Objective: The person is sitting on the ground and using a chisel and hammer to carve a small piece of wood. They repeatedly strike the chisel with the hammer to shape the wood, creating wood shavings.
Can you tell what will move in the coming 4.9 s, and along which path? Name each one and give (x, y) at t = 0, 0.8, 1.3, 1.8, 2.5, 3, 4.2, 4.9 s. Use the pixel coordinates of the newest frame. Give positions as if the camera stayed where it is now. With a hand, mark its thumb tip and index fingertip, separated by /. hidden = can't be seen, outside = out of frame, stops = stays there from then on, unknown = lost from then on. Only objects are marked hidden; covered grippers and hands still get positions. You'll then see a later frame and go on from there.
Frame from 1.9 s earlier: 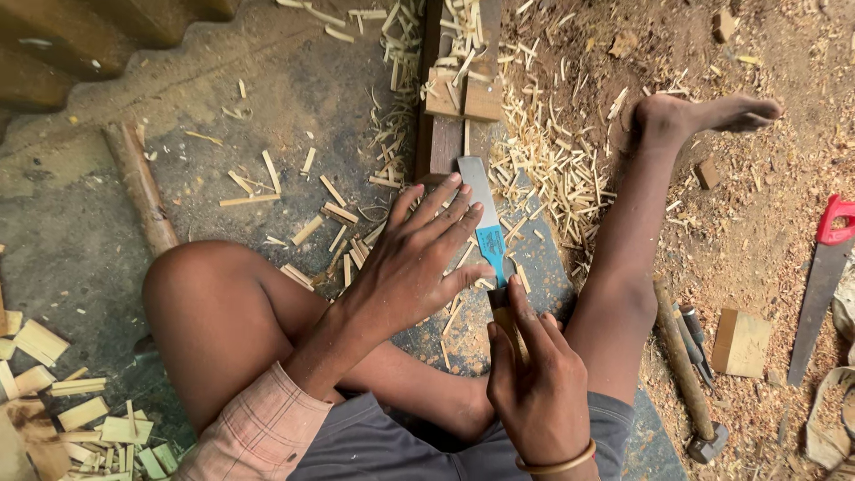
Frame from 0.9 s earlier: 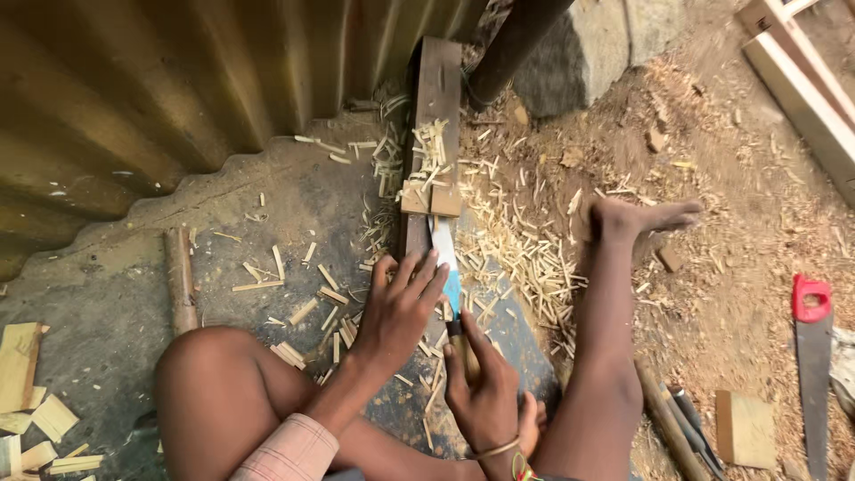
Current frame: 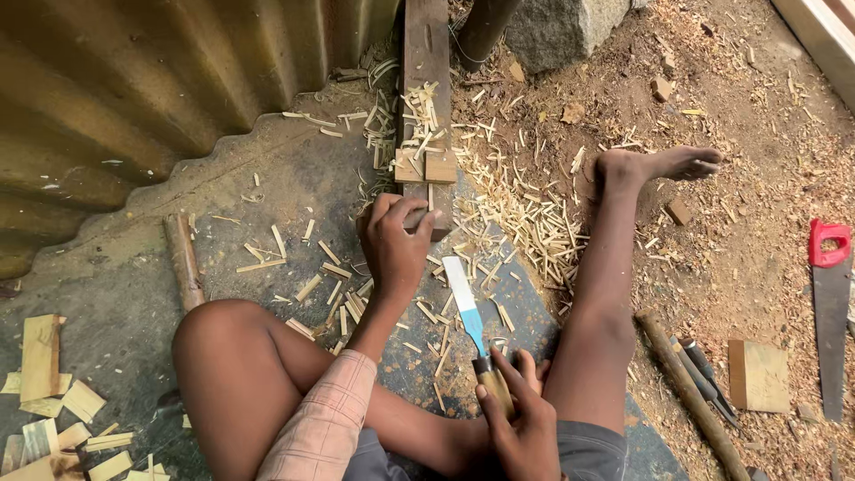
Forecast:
blue chisel with wooden handle: (477, 339) (499, 336) (498, 334) (483, 324) (482, 324) (478, 326) (477, 324) (471, 323)
thin pale wood strip: (430, 198) (548, 298) (530, 253) hidden hidden hidden hidden hidden
left hand: (432, 220)/(418, 210) (551, 304)/(544, 298) (559, 262)/(553, 258) (292, 255)/(303, 244) (334, 274)/(336, 265) (344, 267)/(351, 252) (461, 243)/(458, 202) (455, 223)/(459, 197)
right hand: (482, 389)/(497, 349) (498, 365)/(508, 334) (498, 370)/(511, 335) (484, 379)/(501, 335) (481, 376)/(499, 334) (477, 378)/(493, 336) (474, 374)/(488, 336) (470, 377)/(483, 341)

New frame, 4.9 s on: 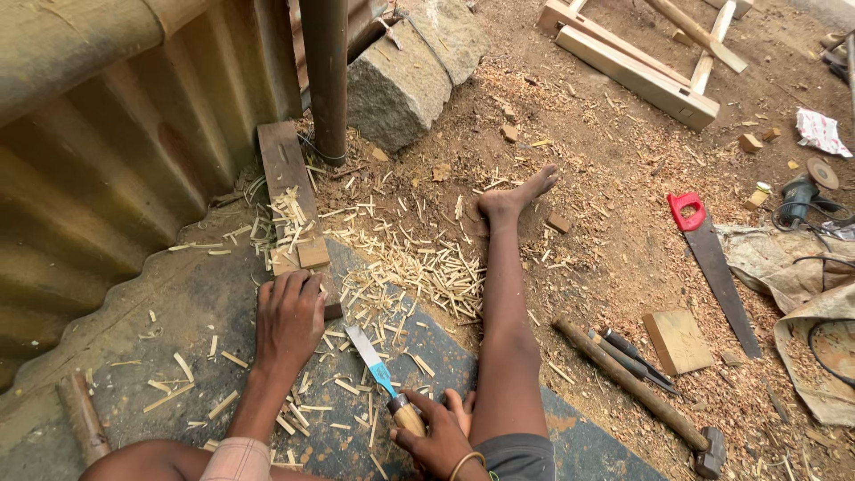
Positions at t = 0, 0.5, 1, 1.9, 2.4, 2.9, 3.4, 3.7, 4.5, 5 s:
blue chisel with wooden handle: (386, 383) (388, 384) (397, 363) (356, 370) (357, 353) (361, 345) (371, 362) (356, 357) (345, 347) (368, 350)
left hand: (323, 299)/(317, 275) (318, 300)/(318, 275) (319, 357)/(304, 321) (350, 385)/(327, 336) (355, 387)/(314, 321) (358, 370)/(316, 302) (357, 401)/(322, 316) (352, 408)/(316, 323) (353, 389)/(321, 314) (343, 360)/(316, 320)
right hand: (396, 437)/(406, 396) (397, 434)/(407, 397) (408, 417)/(418, 370) (372, 418)/(375, 368) (378, 410)/(377, 356) (367, 391)/(378, 347) (389, 408)/(391, 363) (374, 409)/(377, 358) (360, 394)/(358, 352) (380, 393)/(388, 352)

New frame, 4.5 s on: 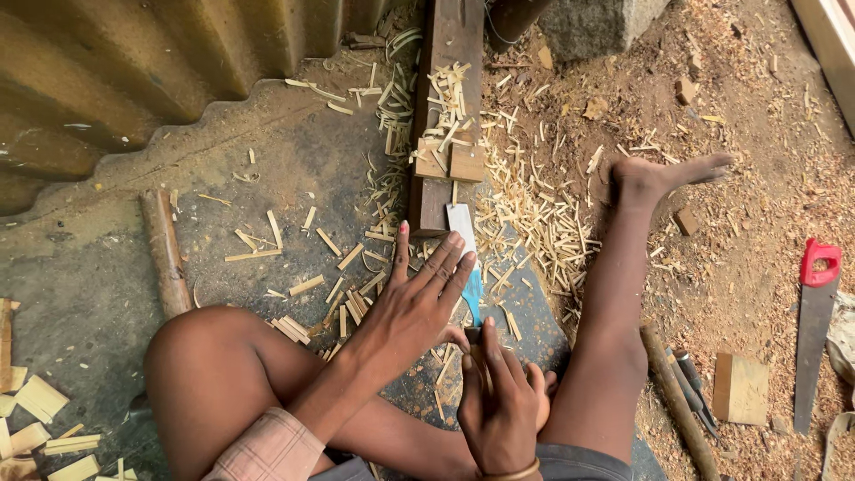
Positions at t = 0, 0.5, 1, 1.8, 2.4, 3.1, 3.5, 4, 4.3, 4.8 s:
blue chisel with wooden handle: (474, 305) (509, 326) (536, 317) (532, 331) (491, 342) (473, 323) (508, 305) (521, 313) (515, 311) (505, 328)
thin pale wood strip: (454, 192) (454, 192) (455, 208) (458, 216) stops
left hand: (463, 350)/(464, 256) (460, 313)/(455, 260) (471, 274)/(468, 238) (459, 276)/(462, 234) (455, 308)/(467, 267) (448, 293)/(454, 244) (440, 281)/(457, 231) (441, 271)/(465, 226) (442, 271)/(465, 226) (436, 272)/(455, 226)
right hand: (472, 361)/(491, 319) (505, 378)/(529, 339) (525, 371)/(546, 331) (527, 383)/(549, 342) (493, 396)/(513, 352) (467, 362)/(487, 324) (506, 355)/(528, 314) (518, 361)/(542, 323) (511, 361)/(535, 322) (506, 389)/(533, 343)

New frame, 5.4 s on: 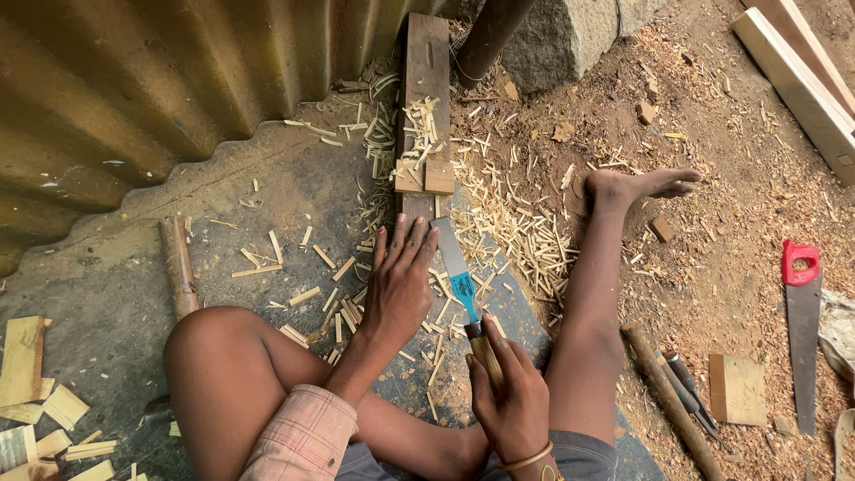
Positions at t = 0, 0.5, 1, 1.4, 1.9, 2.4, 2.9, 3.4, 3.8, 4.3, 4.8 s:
blue chisel with wooden handle: (469, 305) (462, 301) (469, 295) (470, 296) (473, 297) (473, 293) (482, 291) (483, 285) (464, 284) (469, 275) (476, 280)
left hand: (415, 269)/(430, 227) (424, 281)/(430, 225) (429, 243)/(423, 220) (429, 238)/(427, 224) (427, 230)/(423, 223) (428, 227)/(413, 218) (430, 228)/(405, 210) (427, 228)/(408, 209) (424, 228)/(406, 211) (427, 222)/(401, 201) (425, 225)/(399, 204)
right hand: (472, 361)/(487, 314) (466, 357)/(482, 310) (474, 347)/(488, 304) (477, 345)/(489, 303) (481, 348)/(492, 305) (480, 342)/(493, 302) (499, 346)/(505, 302) (503, 338)/(505, 295) (474, 332)/(484, 294) (473, 326)/(488, 288) (491, 333)/(497, 291)

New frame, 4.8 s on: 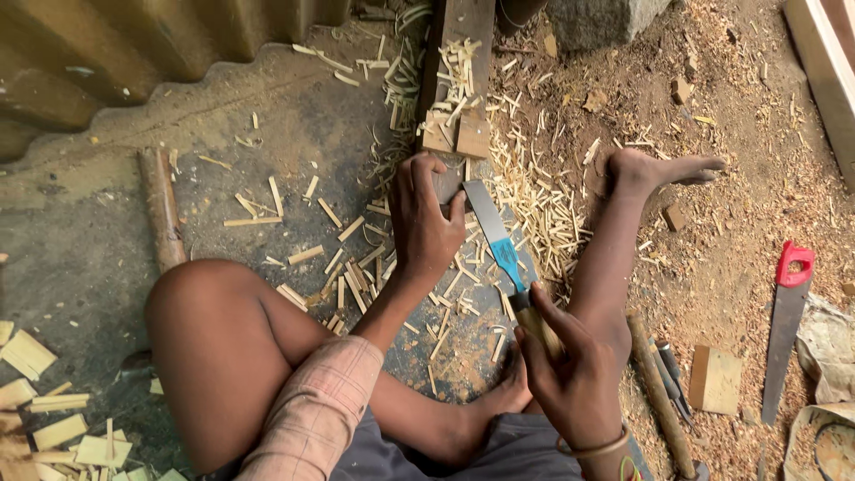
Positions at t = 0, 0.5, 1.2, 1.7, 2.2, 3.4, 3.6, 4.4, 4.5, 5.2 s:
blue chisel with wooden handle: (513, 273) (506, 274) (487, 265) (531, 306) (513, 301) (498, 271) (490, 253) (552, 276) (553, 274) (686, 299)
thin pale wood strip: (468, 170) (468, 170) (468, 170) (468, 170) (468, 170) (468, 170) (477, 183) (526, 251) (581, 290) hidden
left hand: (460, 197)/(438, 170) (460, 194)/(440, 168) (459, 202)/(453, 189) (468, 205)/(452, 196) (465, 202)/(458, 195) (454, 194)/(458, 188) (454, 199)/(456, 192) (563, 260)/(552, 254) (609, 310)/(593, 304) (562, 265)/(564, 260)
right hand: (523, 335)/(536, 289) (513, 336)/(527, 291) (482, 319)/(507, 281) (518, 352)/(544, 317) (508, 353)/(533, 315) (497, 322)/(516, 281) (488, 308)/(507, 270) (543, 322)/(560, 292) (546, 320)/(559, 290) (658, 334)/(685, 313)

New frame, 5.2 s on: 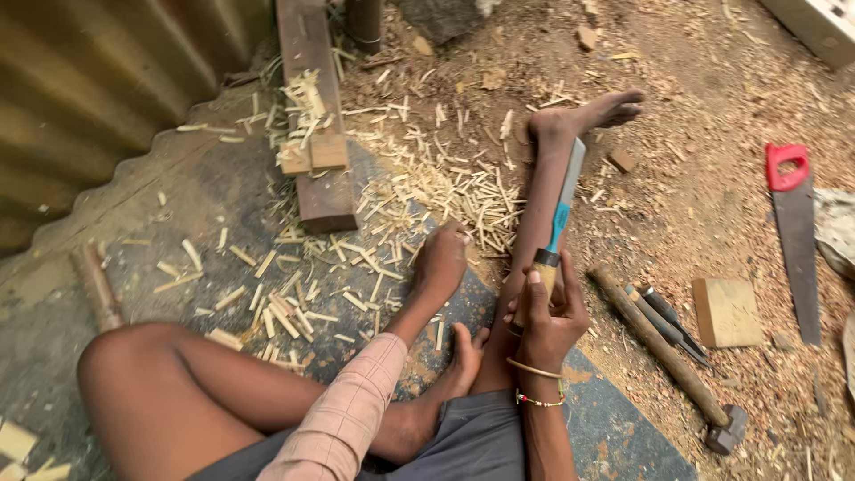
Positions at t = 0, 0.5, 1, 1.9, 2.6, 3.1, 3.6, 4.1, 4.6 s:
blue chisel with wooden handle: (556, 232) (509, 225) (476, 237) (381, 308) (326, 158) (250, 130) (232, 131) (227, 127) (239, 128)
thin pale wood strip: hidden (259, 263) (257, 244) (242, 241) (286, 189) (296, 190) stops
left hand: (463, 242)/(467, 237) (252, 278)/(252, 275) (253, 251)/(254, 241) (242, 245)/(239, 233) (288, 196)/(288, 185) (292, 195)/(293, 186) (287, 197)/(289, 182) (292, 194)/(293, 181) (287, 190)/(287, 174)
right hand: (536, 274)/(566, 247) (495, 269)/(519, 235) (473, 287)/(490, 253) (396, 364)/(390, 304) (334, 135)/(360, 110) (221, 96)/(262, 106) (203, 85)/(243, 97) (187, 75)/(233, 93) (201, 72)/(238, 87)

